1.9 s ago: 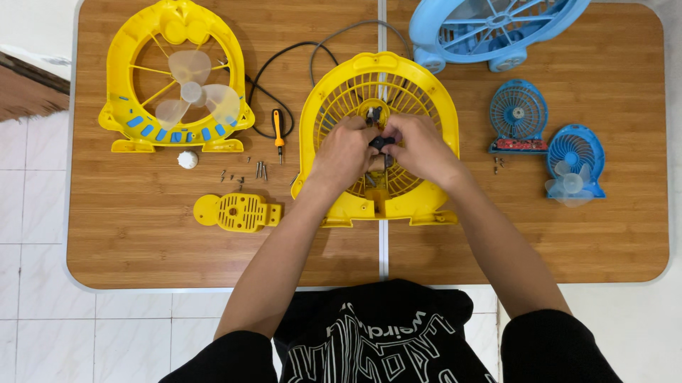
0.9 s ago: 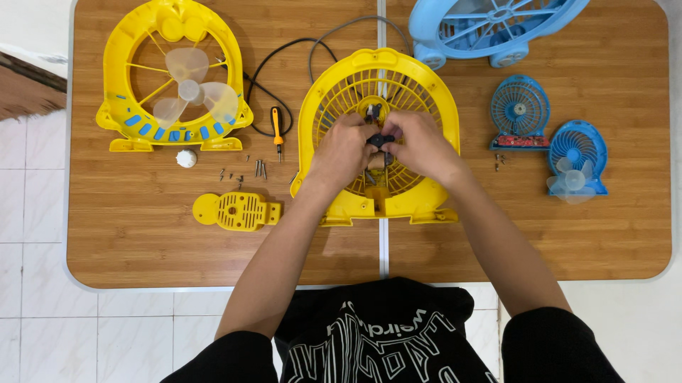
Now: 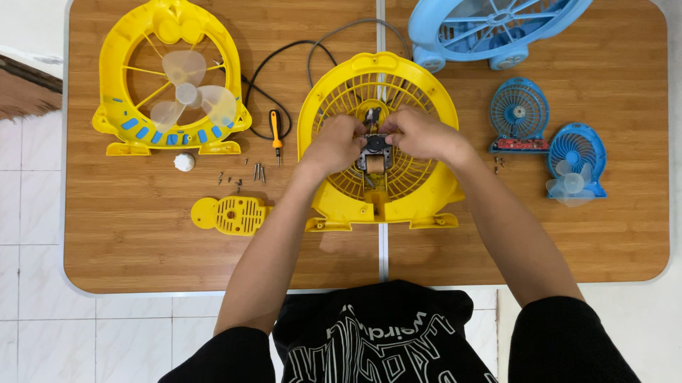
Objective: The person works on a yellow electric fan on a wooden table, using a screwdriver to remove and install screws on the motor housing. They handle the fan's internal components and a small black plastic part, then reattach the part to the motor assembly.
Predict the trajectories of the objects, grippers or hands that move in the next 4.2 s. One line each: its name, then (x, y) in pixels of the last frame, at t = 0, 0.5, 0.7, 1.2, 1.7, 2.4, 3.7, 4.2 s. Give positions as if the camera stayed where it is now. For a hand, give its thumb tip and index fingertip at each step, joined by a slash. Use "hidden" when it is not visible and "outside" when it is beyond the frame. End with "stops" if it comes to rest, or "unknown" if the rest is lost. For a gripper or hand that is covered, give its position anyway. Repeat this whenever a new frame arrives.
right hand: (388, 141)/(385, 134) (382, 146)/(383, 140) (379, 148)/(381, 142) (380, 150)/(381, 142) (379, 148)/(383, 140) (380, 153)/(380, 142) (388, 150)/(382, 140) (392, 150)/(383, 140)

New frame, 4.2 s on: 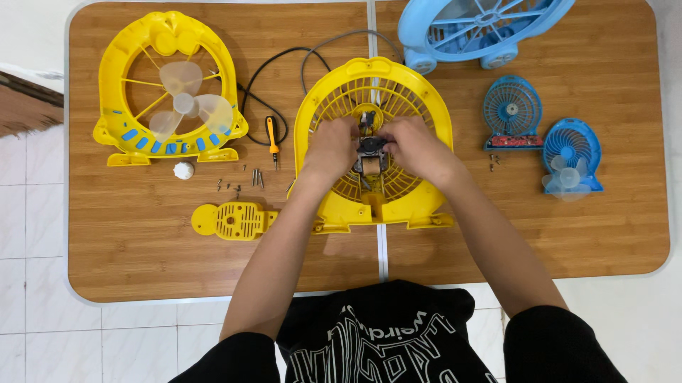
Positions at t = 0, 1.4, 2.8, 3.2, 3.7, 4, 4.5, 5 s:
right hand: (387, 149)/(378, 140) (376, 146)/(371, 141) stops

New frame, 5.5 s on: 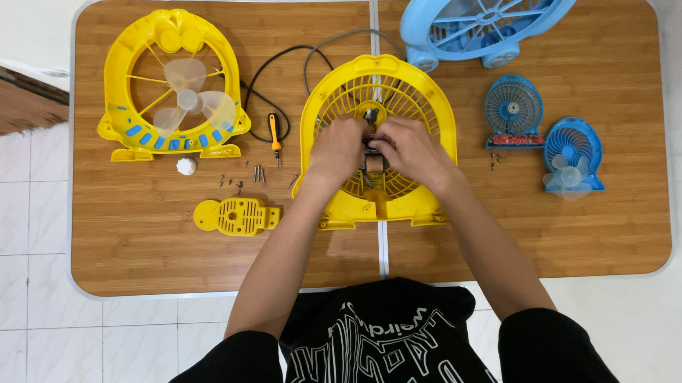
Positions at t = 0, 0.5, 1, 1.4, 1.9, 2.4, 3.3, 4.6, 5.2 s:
left hand: (357, 146)/(365, 138) (358, 147)/(365, 138) (356, 144)/(364, 137) (356, 145)/(364, 137) (356, 144)/(365, 136) (333, 129)/(339, 118) (255, 169)/(256, 165) (233, 172)/(232, 167) (232, 168)/(225, 176)
right hand: (374, 146)/(379, 139) (375, 146)/(383, 140) (377, 143)/(381, 138) (380, 140)/(373, 134) (377, 142)/(381, 136) (365, 136)/(364, 128) (260, 161)/(258, 157) (263, 161)/(258, 152) (248, 173)/(242, 164)

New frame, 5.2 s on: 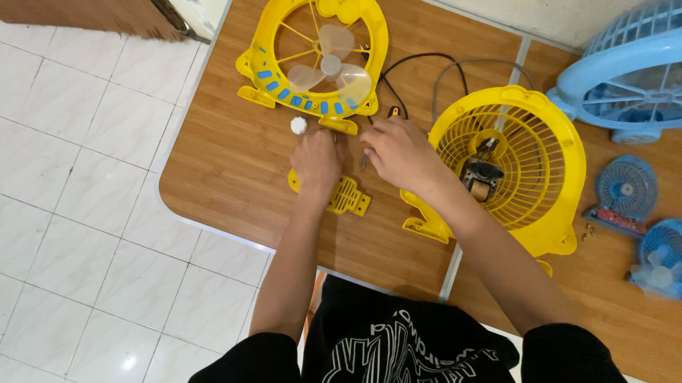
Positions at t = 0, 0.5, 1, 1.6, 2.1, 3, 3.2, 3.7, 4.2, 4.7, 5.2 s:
small black motor bracket: (486, 171) (486, 171) (486, 171) (486, 171) (466, 178) (474, 183) stops
left hand: (340, 142)/(330, 147) (343, 152)/(334, 151) (397, 147)/(387, 146) (498, 162)/(499, 157) (486, 163)/(493, 155) (477, 179)/(482, 174) (475, 179)/(479, 173) (474, 181)/(478, 173) (473, 180)/(477, 172) (474, 179)/(478, 173) (475, 170)/(483, 166)
right hand: (368, 155)/(366, 144) (370, 156)/(367, 144) (406, 136)/(408, 126) (501, 158)/(497, 147) (482, 180)/(477, 173) (474, 182)/(462, 177) (476, 185)/(461, 174) (479, 187)/(463, 170) (481, 186)/(464, 169) (479, 190)/(464, 170) (476, 190)/(465, 167)

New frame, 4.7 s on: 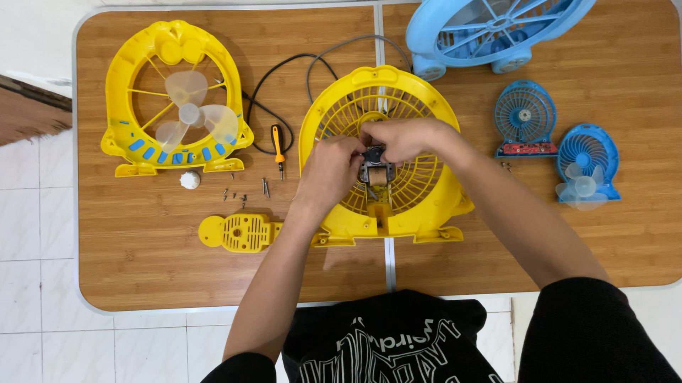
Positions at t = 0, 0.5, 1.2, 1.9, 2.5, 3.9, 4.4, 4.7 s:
left hand: (361, 158)/(361, 150) (358, 149)/(363, 141) (361, 158)/(362, 150) (361, 160)/(361, 151) (358, 153)/(361, 147) (377, 164)/(377, 158) (377, 162)/(377, 157) (380, 167)/(376, 152)

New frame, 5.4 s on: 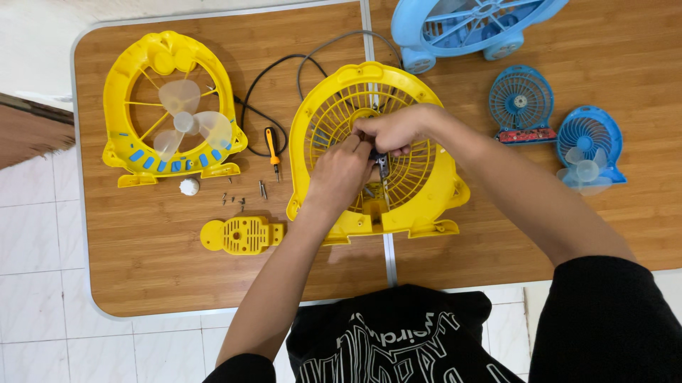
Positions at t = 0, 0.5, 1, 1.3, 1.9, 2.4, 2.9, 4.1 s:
right hand: (383, 150)/(358, 144) (374, 153)/(361, 146) (382, 153)/(363, 150) (381, 163)/(364, 154) (381, 164)/(370, 154) (379, 162)/(371, 154) (380, 163)/(368, 156) (376, 161)/(362, 148)

